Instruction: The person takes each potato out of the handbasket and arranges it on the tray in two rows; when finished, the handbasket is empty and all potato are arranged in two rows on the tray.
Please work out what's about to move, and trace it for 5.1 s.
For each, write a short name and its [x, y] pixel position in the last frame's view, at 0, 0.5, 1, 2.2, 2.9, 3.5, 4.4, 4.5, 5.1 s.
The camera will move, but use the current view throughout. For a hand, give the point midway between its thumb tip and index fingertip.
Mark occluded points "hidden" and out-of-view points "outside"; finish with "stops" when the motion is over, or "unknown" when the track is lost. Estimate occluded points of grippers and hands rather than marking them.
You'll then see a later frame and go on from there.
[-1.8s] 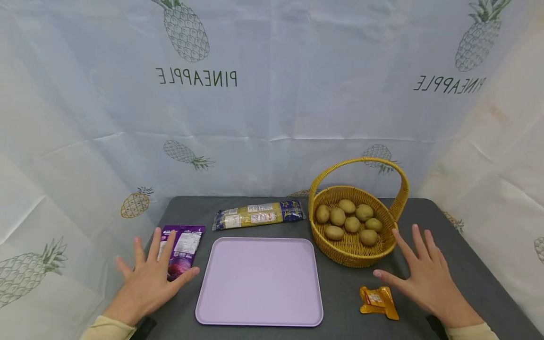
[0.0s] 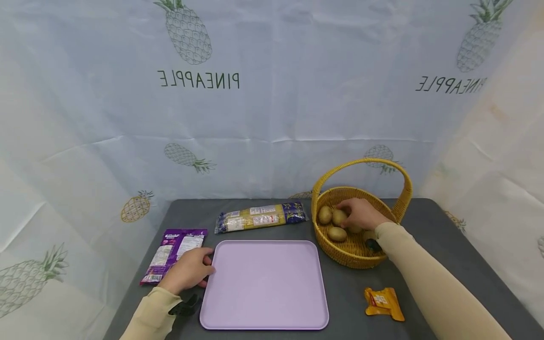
yellow-brown potato: [339, 217] [338, 213] [311, 230] [228, 258] stops
right hand: [340, 218] [338, 214] [310, 232] [224, 261] [225, 260] [258, 251] [350, 213] [344, 211] [330, 213]

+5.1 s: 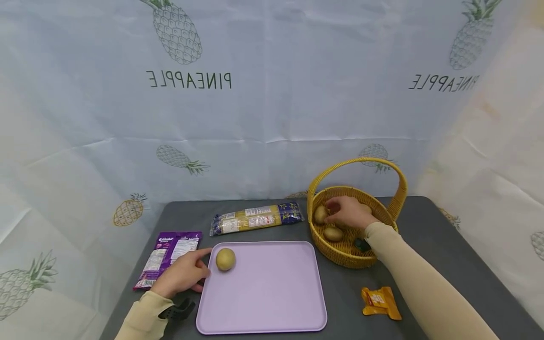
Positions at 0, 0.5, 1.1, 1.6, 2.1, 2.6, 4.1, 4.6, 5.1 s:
yellow-brown potato: [320, 215] [320, 214] [325, 213] [308, 230] [265, 251] [254, 260] [249, 260] stops
right hand: [326, 213] [321, 215] [326, 214] [308, 232] [263, 254] [250, 263] [246, 261] stops

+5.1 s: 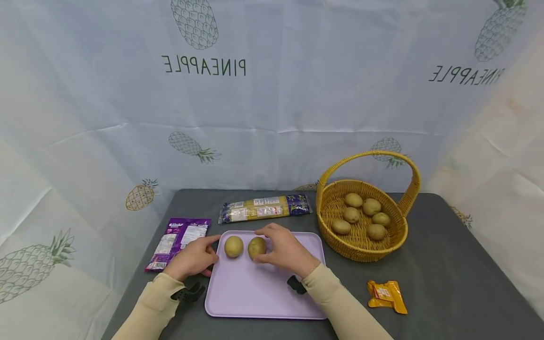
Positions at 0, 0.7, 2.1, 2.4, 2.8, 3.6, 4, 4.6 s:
yellow-brown potato: [354, 200] [354, 200] [352, 200] [352, 200] [345, 200] [290, 239] [281, 248] [281, 249]
right hand: [254, 250] [321, 219] [354, 199] [354, 200] [347, 200] [292, 242] [282, 251] [281, 252]

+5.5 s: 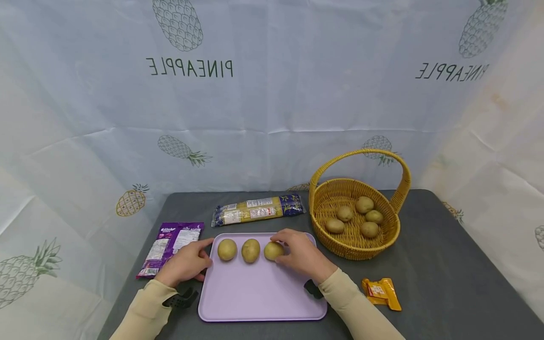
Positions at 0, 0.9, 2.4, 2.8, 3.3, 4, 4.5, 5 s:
yellow-brown potato: [365, 205] [365, 205] [363, 206] [361, 207] [351, 202] [301, 240] [299, 247] [298, 248]
right hand: [273, 252] [281, 252] [364, 202] [362, 205] [353, 202] [303, 243] [301, 248] [300, 250]

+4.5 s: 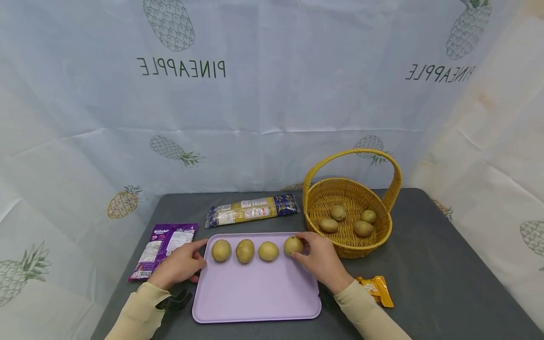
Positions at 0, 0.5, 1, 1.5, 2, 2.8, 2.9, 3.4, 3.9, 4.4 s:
yellow-brown potato: [337, 212] [337, 212] [337, 212] [337, 212] [337, 212] [337, 212] [337, 212] [337, 213] [338, 212] [322, 210]
right hand: [295, 248] [294, 249] [294, 251] [295, 251] [295, 251] [342, 201] [341, 202] [338, 210] [338, 211] [322, 212]

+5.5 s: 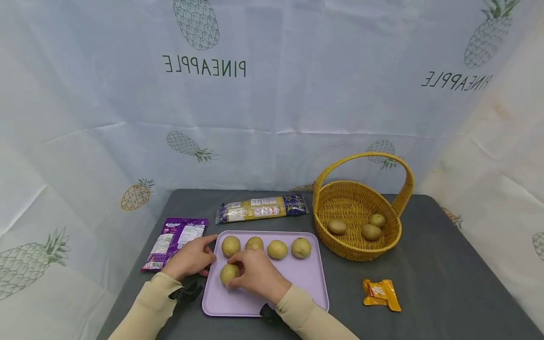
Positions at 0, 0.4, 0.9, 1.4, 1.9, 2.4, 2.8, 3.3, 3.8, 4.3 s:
yellow-brown potato: [371, 231] [371, 231] [371, 231] [371, 231] [371, 231] [371, 231] [371, 230] [370, 231] [364, 229] [324, 230]
right hand: [226, 278] [222, 282] [222, 284] [222, 283] [242, 268] [361, 228] [370, 228] [369, 231] [364, 228] [322, 234]

